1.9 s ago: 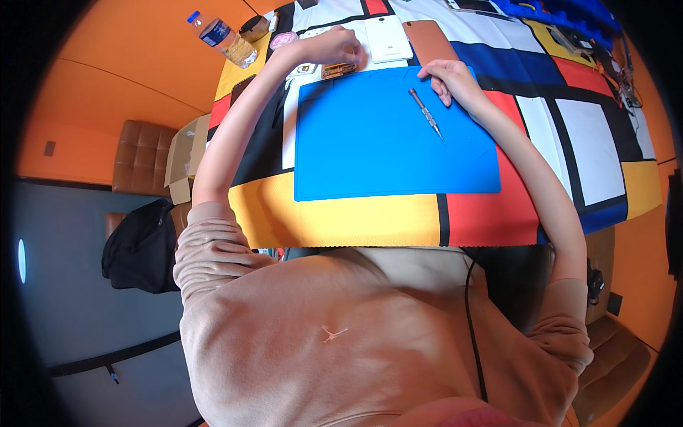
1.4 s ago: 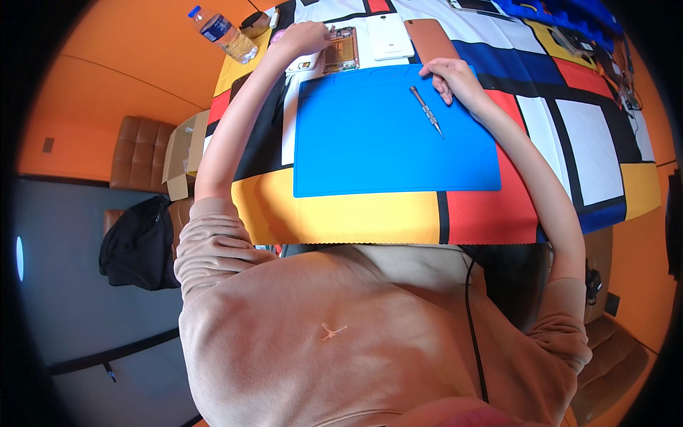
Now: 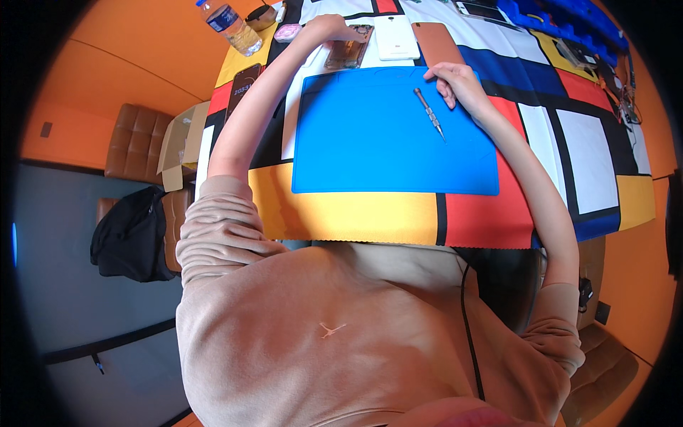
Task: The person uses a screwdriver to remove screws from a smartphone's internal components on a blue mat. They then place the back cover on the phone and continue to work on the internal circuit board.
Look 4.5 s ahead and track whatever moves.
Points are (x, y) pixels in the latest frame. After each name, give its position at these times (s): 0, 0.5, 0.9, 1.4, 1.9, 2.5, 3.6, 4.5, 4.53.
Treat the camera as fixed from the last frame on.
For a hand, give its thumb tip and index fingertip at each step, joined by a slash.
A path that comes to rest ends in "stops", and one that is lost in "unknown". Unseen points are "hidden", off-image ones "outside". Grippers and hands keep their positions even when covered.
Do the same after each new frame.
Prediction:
opened smartphone with exposed battery and circuit board: (349, 48) (349, 48) (349, 48) (349, 48) (349, 48) (349, 41) (354, 99) (356, 113) (355, 112)
gold-brown card: (344, 52) (343, 53) (344, 54) (327, 30) (319, 39) hidden (317, 48) hidden hidden
left hand: (371, 43)/(338, 39) (375, 44)/(354, 37) (377, 46)/(355, 38) (364, 42)/(343, 35) (338, 36)/(317, 33) (351, 42)/(329, 40) (332, 95)/(342, 67) (364, 136)/(359, 88) (364, 135)/(359, 87)

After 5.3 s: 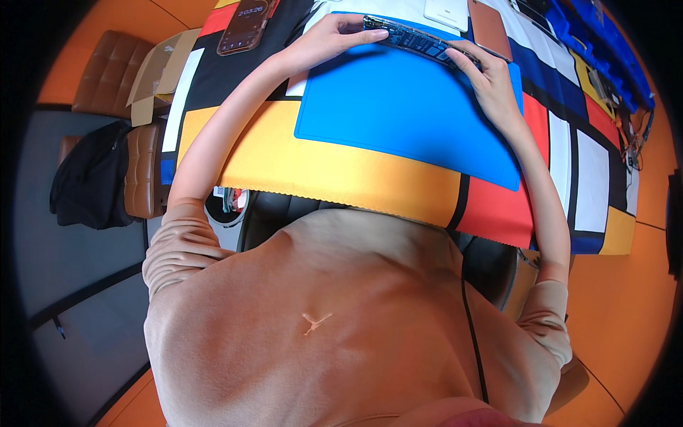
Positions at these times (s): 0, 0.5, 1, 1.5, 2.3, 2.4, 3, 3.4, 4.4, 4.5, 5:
opened smartphone with exposed battery and circuit board: (411, 42) (434, 36) (420, 41) (417, 43) (411, 85) (413, 85) (414, 90) (414, 90) (418, 102) stops
metal precision screwdriver: (490, 95) (490, 95) (490, 95) (490, 95) (490, 95) (490, 95) (481, 90) (480, 57) (479, 59) (479, 60) (475, 63)
left hand: (376, 34)/(374, 34) (363, 19)/(376, 23) (375, 27)/(385, 18) (369, 25)/(378, 21) (381, 44)/(383, 42) (386, 50)/(385, 47) (385, 47)/(384, 59) (384, 46)/(381, 59) (383, 78)/(386, 54) stops
right hand: (448, 57)/(438, 47) (475, 39)/(457, 39) (463, 54)/(444, 46) (452, 67)/(437, 44) (479, 54)/(479, 35) (478, 61)/(482, 55) (476, 74)/(474, 59) (486, 54)/(494, 35) (474, 60)/(492, 36) (471, 60)/(492, 38) (475, 65)/(485, 50)

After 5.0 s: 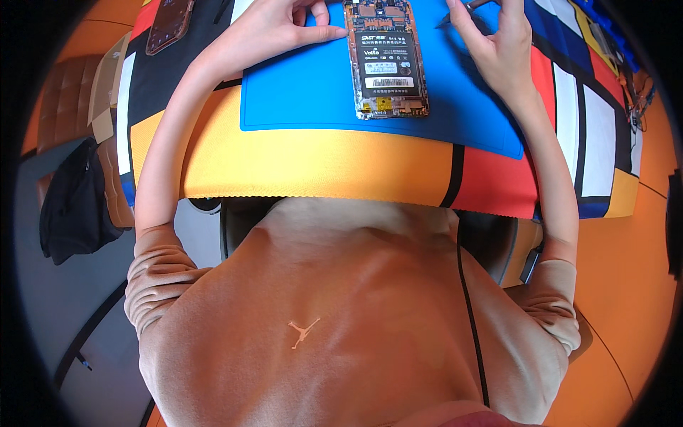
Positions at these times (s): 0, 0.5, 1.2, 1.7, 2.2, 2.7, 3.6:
opened smartphone with exposed battery and circuit board: (386, 59) (386, 59) (386, 59) (386, 59) (401, 59) (391, 61) (388, 70)
metal precision screwdriver: (467, 5) (471, 7) (473, 7) (480, 9) (486, 13) outside outside
left hand: (335, 36)/(339, 7) (341, 31)/(343, 11) (347, 30)/(335, 26) (337, 44)/(327, 35) (351, 72)/(343, 35) (366, 14)/outside (370, 30)/(389, 2)
right hand: (460, 8)/outside (462, 7)/outside (465, 6)/outside (463, 10)/(480, 9) (450, 6)/outside outside outside

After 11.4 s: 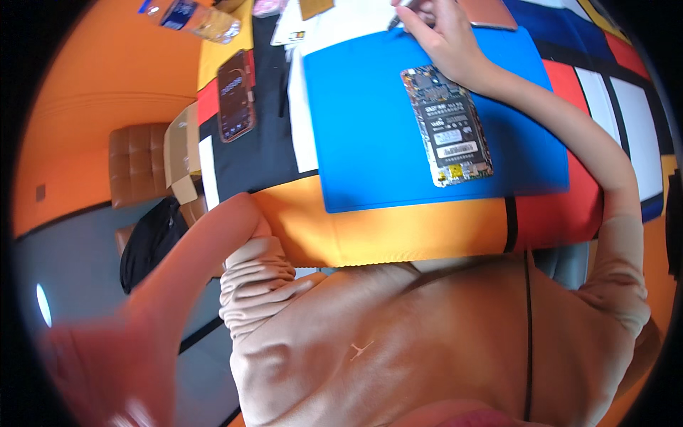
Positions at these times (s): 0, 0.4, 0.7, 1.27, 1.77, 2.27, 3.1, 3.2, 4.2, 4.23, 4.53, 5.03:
metal precision screwdriver: (410, 6) (415, 4) (415, 6) (414, 4) (424, 32) (422, 46) (428, 53) stops
right hand: (400, 12)/outside (409, 7)/outside (408, 7)/outside (409, 5)/outside (407, 26)/(404, 13) (406, 44)/(400, 29) (413, 52)/(405, 49) (414, 52)/(405, 50) (406, 56)/(405, 45) (405, 53)/(404, 43) (406, 54)/(405, 40) (407, 56)/(410, 41)

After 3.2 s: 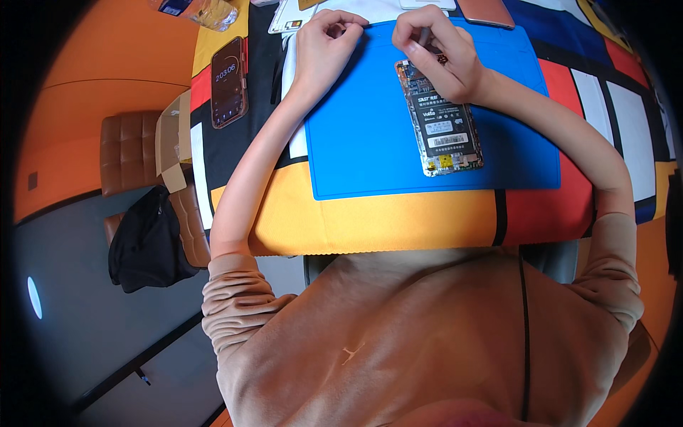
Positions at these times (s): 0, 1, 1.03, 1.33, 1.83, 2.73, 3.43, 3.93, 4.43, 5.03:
metal precision screwdriver: (422, 45) (415, 44) (415, 44) (417, 42) (420, 42) (421, 44) (422, 40) (422, 39) (413, 4) (412, 3)
left hand: (356, 29)/(364, 25) (357, 29)/(364, 24) (357, 29)/(364, 24) (357, 28)/(364, 24) (358, 28)/(364, 25) (359, 28)/(365, 24) (358, 31)/(361, 32) (360, 31)/(365, 31) (369, 30)/(371, 27) (386, 36)/(381, 29)
right hand: (408, 43)/(399, 41) (399, 47)/(399, 35) (398, 44)/(397, 33) (399, 45)/(399, 30) (401, 48)/(404, 32) (408, 53)/(415, 36) (410, 48)/(409, 31) (415, 51)/(409, 29) outside outside

